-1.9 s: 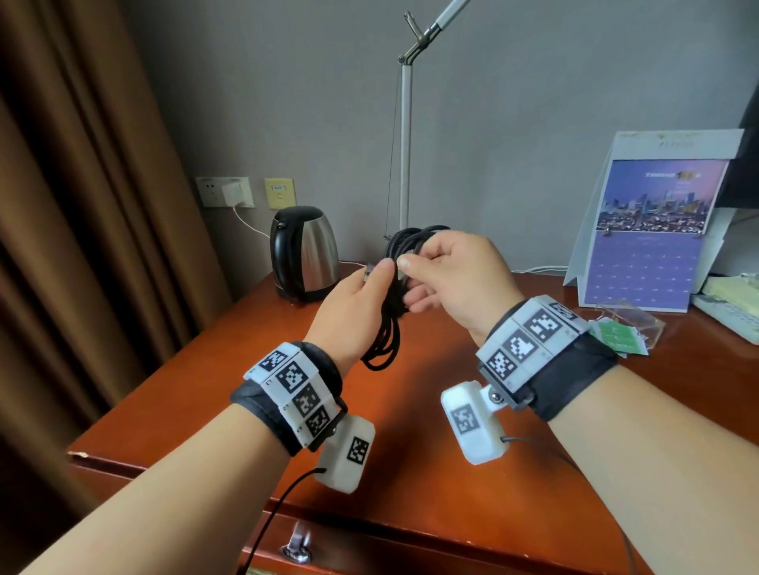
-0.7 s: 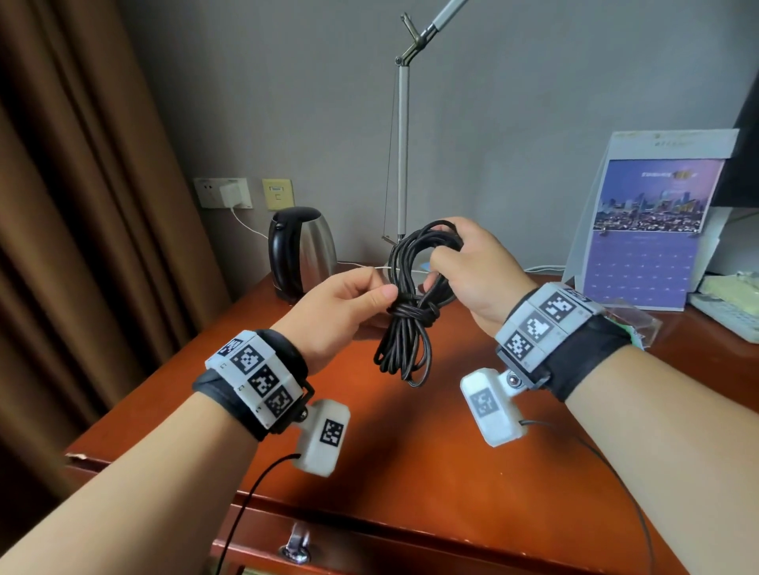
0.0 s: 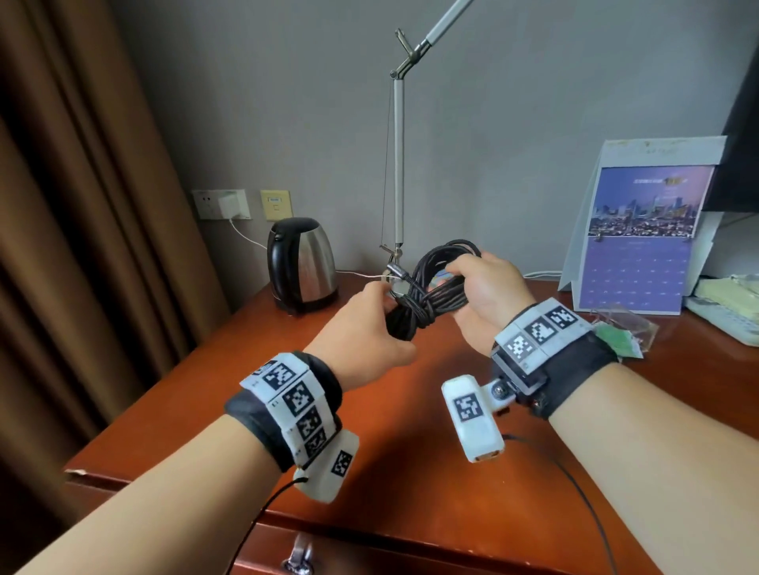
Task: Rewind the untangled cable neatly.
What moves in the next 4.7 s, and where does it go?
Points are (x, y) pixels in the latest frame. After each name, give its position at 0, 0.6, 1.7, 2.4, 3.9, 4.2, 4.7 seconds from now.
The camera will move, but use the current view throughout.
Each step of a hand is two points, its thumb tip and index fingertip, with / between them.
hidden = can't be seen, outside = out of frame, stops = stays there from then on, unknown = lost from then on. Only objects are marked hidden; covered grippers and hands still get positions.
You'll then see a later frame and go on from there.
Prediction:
coiled black cable: (420, 302) (414, 304) (402, 317) (377, 303) (399, 274) (393, 273) (372, 276)
left hand: (419, 348)/(399, 286) (400, 300)/(393, 290) (379, 311)/(396, 301) (344, 266)/(344, 277) (399, 263)/(408, 268) (396, 262)/(404, 268) (383, 268)/(398, 273)
right hand: (449, 274)/(449, 261) (446, 302)/(437, 293) (443, 297)/(432, 295) (429, 293)/(421, 295) (418, 253)/(432, 249) (403, 331)/(424, 275) (390, 327)/(408, 274)

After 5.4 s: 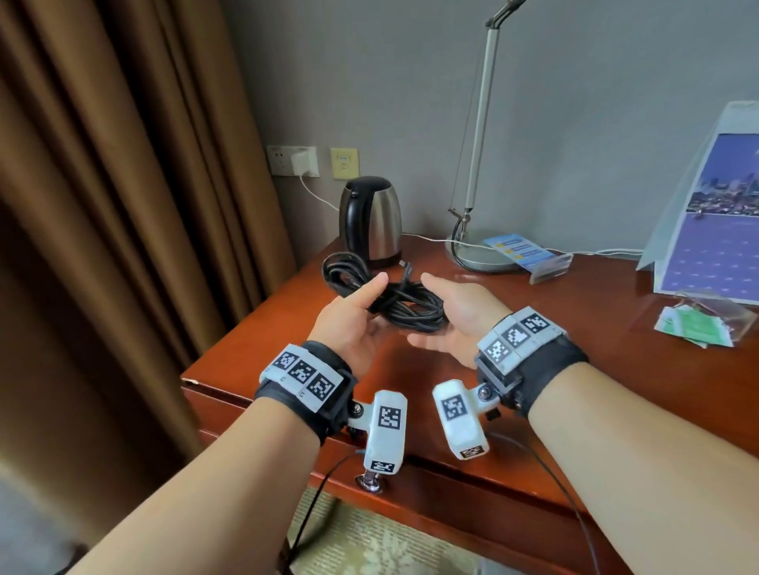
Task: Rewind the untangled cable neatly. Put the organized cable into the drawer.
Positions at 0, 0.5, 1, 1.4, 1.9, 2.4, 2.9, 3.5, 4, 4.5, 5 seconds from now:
coiled black cable: (385, 295) (367, 351) (375, 388) (373, 390) (374, 394) (374, 397) (375, 401) (318, 428) (264, 473) (270, 461) (268, 449)
red-brown wooden drawer with ring pull: (372, 473) (372, 473) (372, 473) (372, 473) (366, 484) (345, 552) (341, 567) outside stops
left hand: (390, 279)/(399, 286) (349, 347)/(359, 364) (348, 415)/(340, 450) (379, 434)/(366, 474) (350, 500)/(359, 509) (314, 449)/(303, 470) (307, 487)/(299, 489) (271, 547)/(252, 520) (234, 429)/(240, 447) (240, 420)/(226, 434) (229, 426)/(215, 428)
right hand: (421, 276)/(409, 292) (413, 332)/(402, 352) (417, 368)/(414, 378) (417, 371)/(414, 387) (419, 373)/(417, 392) (418, 379)/(416, 393) (421, 382)/(420, 403) (366, 403)/(366, 424) (315, 460)/(306, 472) (301, 457)/(302, 450) (294, 480)/(316, 470)

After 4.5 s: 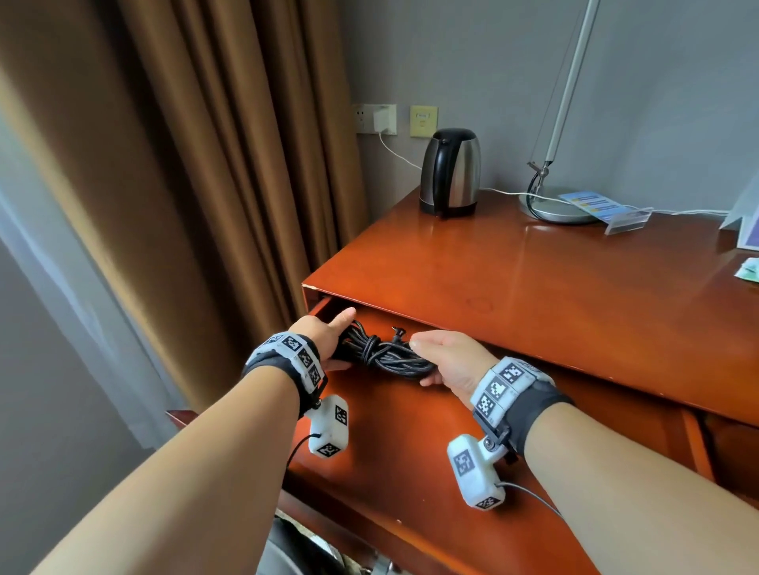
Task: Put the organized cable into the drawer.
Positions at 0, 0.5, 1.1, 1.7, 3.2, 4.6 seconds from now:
coiled black cable: (376, 351) (373, 343) (374, 333) (372, 329) (381, 322) (381, 322)
red-brown wooden drawer with ring pull: (382, 561) (382, 561) (382, 561) (382, 561) (423, 467) (448, 388)
left hand: (353, 317)/(337, 331) (342, 322)/(328, 326) (346, 322)/(333, 312) (324, 309)/(313, 324) (349, 338)/(346, 338) (331, 299)/(312, 305)
right hand: (407, 345)/(404, 342) (398, 364)/(415, 359) (413, 353)/(418, 352) (404, 346)/(419, 342) (376, 436)/(399, 412) (497, 336)/(507, 416)

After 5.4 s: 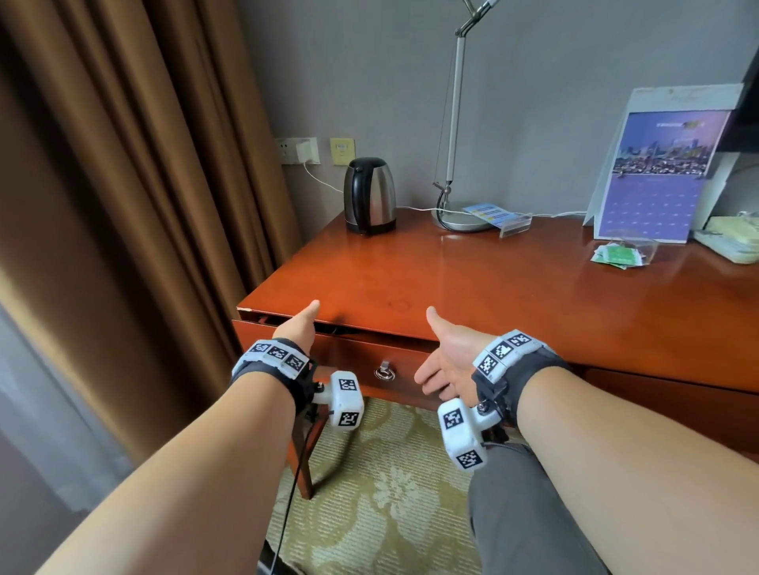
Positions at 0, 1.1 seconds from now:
left hand: (321, 294)/(316, 326) (356, 320)/(340, 318)
right hand: (422, 309)/(423, 389) (428, 325)/(425, 392)

